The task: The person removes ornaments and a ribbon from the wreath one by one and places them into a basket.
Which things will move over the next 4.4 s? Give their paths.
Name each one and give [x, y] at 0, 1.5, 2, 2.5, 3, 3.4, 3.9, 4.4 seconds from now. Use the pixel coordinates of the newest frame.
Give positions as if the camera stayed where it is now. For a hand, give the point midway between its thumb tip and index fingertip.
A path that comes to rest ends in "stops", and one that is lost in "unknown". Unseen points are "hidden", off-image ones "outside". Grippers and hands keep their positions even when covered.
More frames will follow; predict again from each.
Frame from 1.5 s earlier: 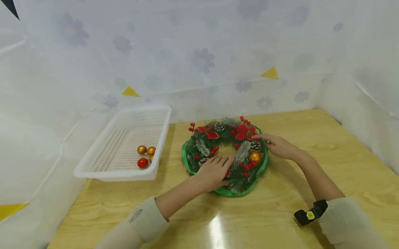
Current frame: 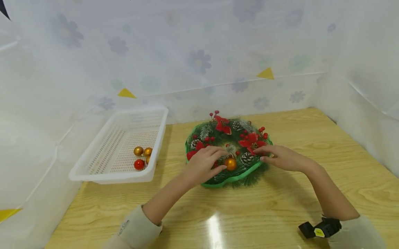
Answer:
gold ball ornament: [231, 164] [231, 159] [232, 149] [228, 140] [234, 138] [232, 130] [187, 119] [143, 127]
left hand: [229, 161] [235, 161] [235, 150] [231, 141] [237, 138] [234, 131] [189, 120] [145, 127]

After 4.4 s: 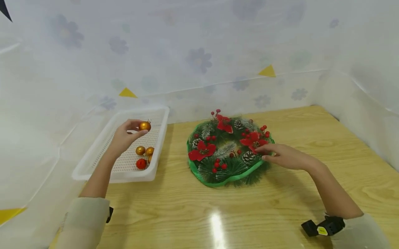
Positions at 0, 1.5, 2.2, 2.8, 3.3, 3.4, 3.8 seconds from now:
gold ball ornament: [145, 127] [137, 158] stops
left hand: [147, 127] [139, 160] [139, 160] [137, 150] [184, 138] [199, 143] [231, 161]

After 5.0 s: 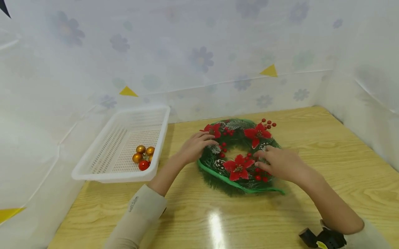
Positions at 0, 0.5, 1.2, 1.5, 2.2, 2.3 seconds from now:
green ribbon: [215, 174] [215, 174] [215, 174] [209, 170] [204, 160] [204, 153]
left hand: [213, 144] [204, 133] [200, 136] [199, 139] [184, 118] [184, 114]
right hand: [257, 161] [258, 152] stops

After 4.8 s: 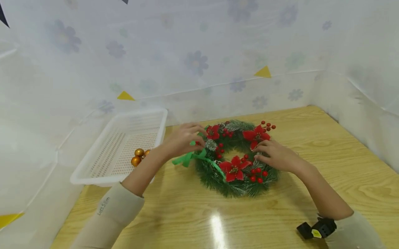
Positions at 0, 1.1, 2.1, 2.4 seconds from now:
green ribbon: hidden [193, 155] [182, 127] [161, 110]

